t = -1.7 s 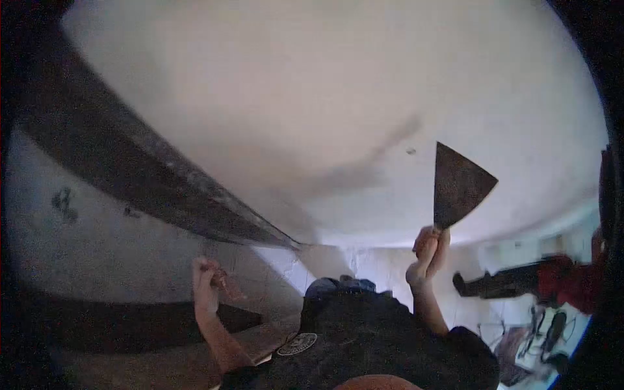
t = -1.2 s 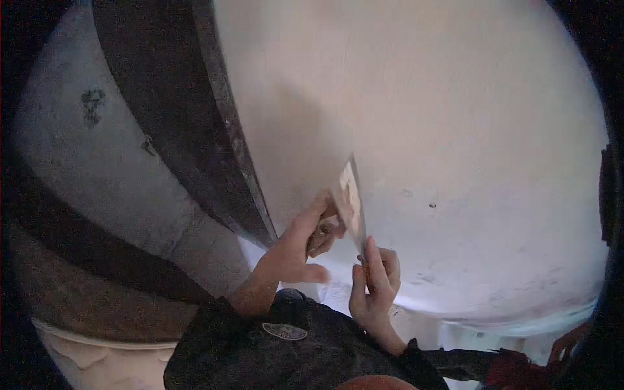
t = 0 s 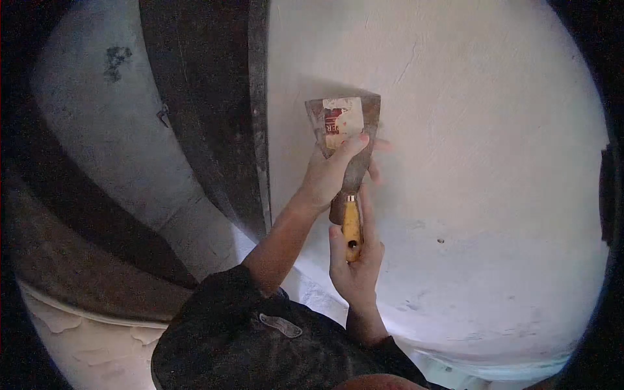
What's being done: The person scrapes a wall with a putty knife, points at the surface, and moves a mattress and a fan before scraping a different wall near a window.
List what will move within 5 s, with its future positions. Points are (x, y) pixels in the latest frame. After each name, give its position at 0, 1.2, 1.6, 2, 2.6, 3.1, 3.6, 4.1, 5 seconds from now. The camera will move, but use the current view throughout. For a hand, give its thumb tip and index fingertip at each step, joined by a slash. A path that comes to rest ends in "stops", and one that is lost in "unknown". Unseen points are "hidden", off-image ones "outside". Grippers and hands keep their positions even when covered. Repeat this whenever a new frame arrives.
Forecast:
putty knife with yellow handle: (349, 161) (336, 161) (328, 151) (339, 143) (328, 144) (313, 160) (319, 146) (349, 127) (329, 155)
left hand: (363, 135)/(375, 139) (353, 146)/(373, 155) (353, 147)/(375, 148) (370, 144)/(356, 171) (339, 148)/(376, 157) (328, 201)/(358, 201) (319, 172)/(348, 156) (363, 144)/(395, 120) (344, 172)/(344, 141)
right hand: (334, 228)/(363, 190) (299, 228)/(344, 211) (287, 228)/(326, 205) (295, 224)/(334, 201) (283, 229)/(331, 206) (276, 247)/(319, 218) (277, 237)/(323, 212) (297, 221)/(350, 197) (299, 242)/(337, 213)

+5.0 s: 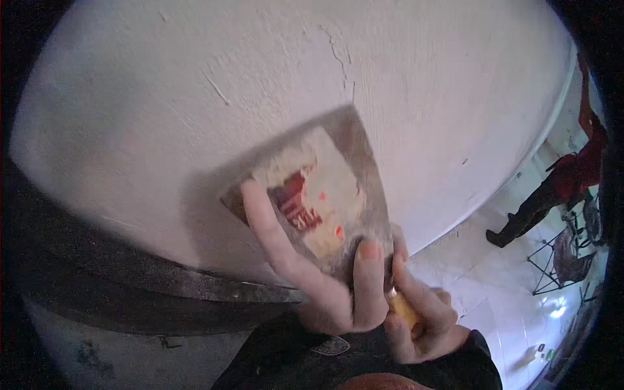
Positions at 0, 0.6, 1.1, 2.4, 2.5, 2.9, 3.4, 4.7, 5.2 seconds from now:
putty knife with yellow handle: (330, 219) (331, 206) (312, 170) (366, 160) (366, 189) (327, 150) (345, 162) (352, 126) (330, 137)
left hand: (364, 219)/(356, 221) (397, 218)/(387, 200) (391, 180)/(355, 141) (410, 222)/(286, 185) (403, 214)/(273, 177) (371, 198)/(247, 172) (391, 202)/(238, 141) (392, 159)/(250, 106) (374, 173)/(217, 129)
right hand: (386, 311)/(394, 257) (394, 303)/(398, 247) (380, 289)/(384, 226) (428, 262)/(427, 203) (424, 285)/(424, 225) (406, 269)/(406, 200) (420, 274)/(423, 204) (417, 239)/(418, 175) (404, 262)/(405, 183)

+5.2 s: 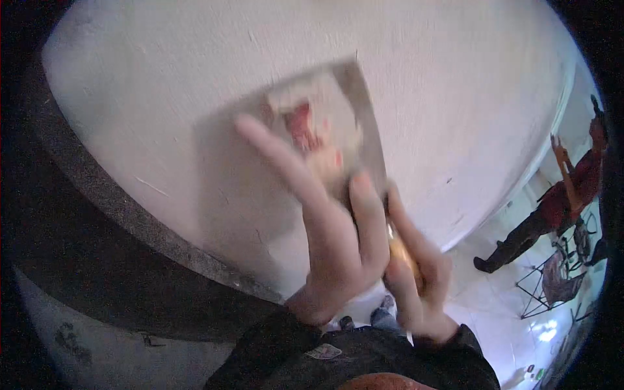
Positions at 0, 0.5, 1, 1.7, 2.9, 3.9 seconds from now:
putty knife with yellow handle: (330, 148) (360, 218) (426, 195) (489, 160) hidden hidden
folded reddish-brown sandpaper: hidden (336, 242) (358, 212) (366, 225) (367, 234) (367, 220)
left hand: (364, 179)/(241, 129) (354, 217)/(314, 176) (368, 187)/(297, 179) (366, 201)/(307, 195) (370, 209)/(309, 209) (372, 194)/(309, 191)
right hand: (389, 261)/(391, 194) (379, 284)/(387, 243) (446, 231)/(446, 223) (464, 178)/(466, 173) unknown

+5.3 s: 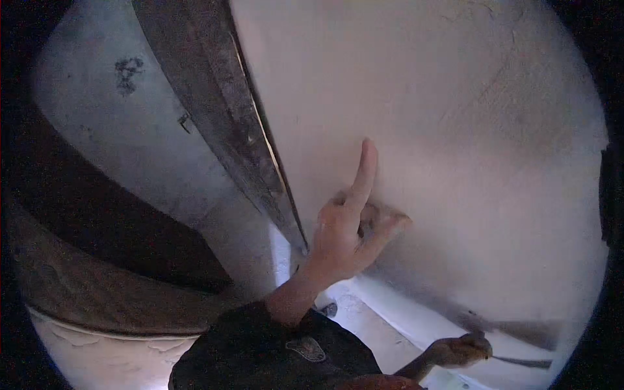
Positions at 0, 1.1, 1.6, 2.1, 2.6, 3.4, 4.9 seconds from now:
putty knife with yellow handle: (507, 361) (216, 300) (183, 365) outside outside outside hidden
left hand: (409, 224)/(362, 147) (253, 336)/(250, 335) (236, 378)/(234, 375) outside outside outside unknown
right hand: (484, 353)/(481, 348) (215, 304)/(206, 305) (198, 380)/(207, 377) outside outside outside outside

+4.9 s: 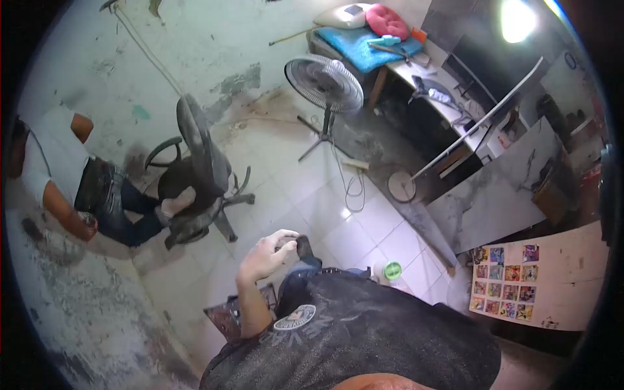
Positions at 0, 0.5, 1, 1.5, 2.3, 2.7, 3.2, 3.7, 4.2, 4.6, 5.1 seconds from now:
putty knife with yellow handle: hidden (365, 202) (309, 79) (294, 32) (246, 1) (254, 4) (259, 12) (261, 11) (266, 9) (262, 8) (259, 11)
folded reddish-brown sandpaper: hidden hidden hidden hidden hidden (204, 2) outside outside outside stops
left hand: (297, 249)/(299, 242) (261, 147)/(266, 146) (265, 54)/(268, 54) (262, 31)/(264, 32) (193, 25)/(196, 25) (208, 2)/(211, 1) outside outside outside stops
right hand: (398, 278)/(400, 281) (366, 218)/(372, 221) (320, 87)/(327, 88) (296, 38)/(298, 39) (244, 8)/(251, 3) (251, 9)/(256, 10) (256, 14)/(257, 17) (255, 14)/(258, 16) (261, 11)/(265, 12) (256, 12)/(261, 12) (252, 14)/(257, 15)

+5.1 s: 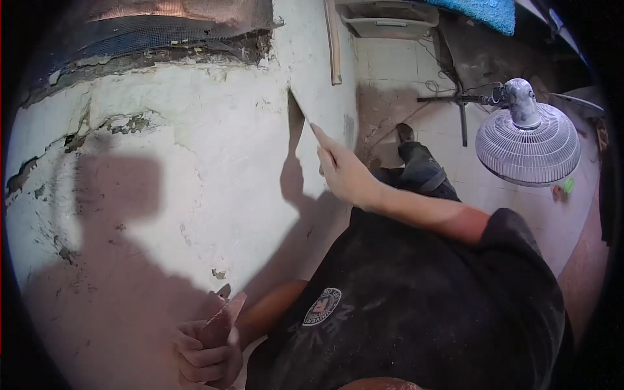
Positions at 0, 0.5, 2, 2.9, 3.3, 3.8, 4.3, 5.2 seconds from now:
putty knife with yellow handle: (304, 112) (305, 110) (302, 114) (300, 117) (302, 112) (297, 119) (300, 109) (324, 118)
folded reddish-brown sandpaper: (221, 322) (222, 318) (222, 309) (221, 291) (222, 292) (220, 293) (221, 291) (211, 345)
left hand: outside/(212, 384) outside (194, 387)/(215, 381) (199, 361)/(213, 353) (200, 363)/(213, 353) (195, 364)/(209, 354) (192, 362)/(211, 350) outside/(219, 377)
right hand: (323, 146)/(317, 122) (323, 147)/(318, 120) (324, 150)/(317, 121) (323, 147)/(315, 121) (317, 146)/(313, 124) (315, 149)/(309, 124) (315, 129)/(312, 113) (331, 136)/(330, 126)

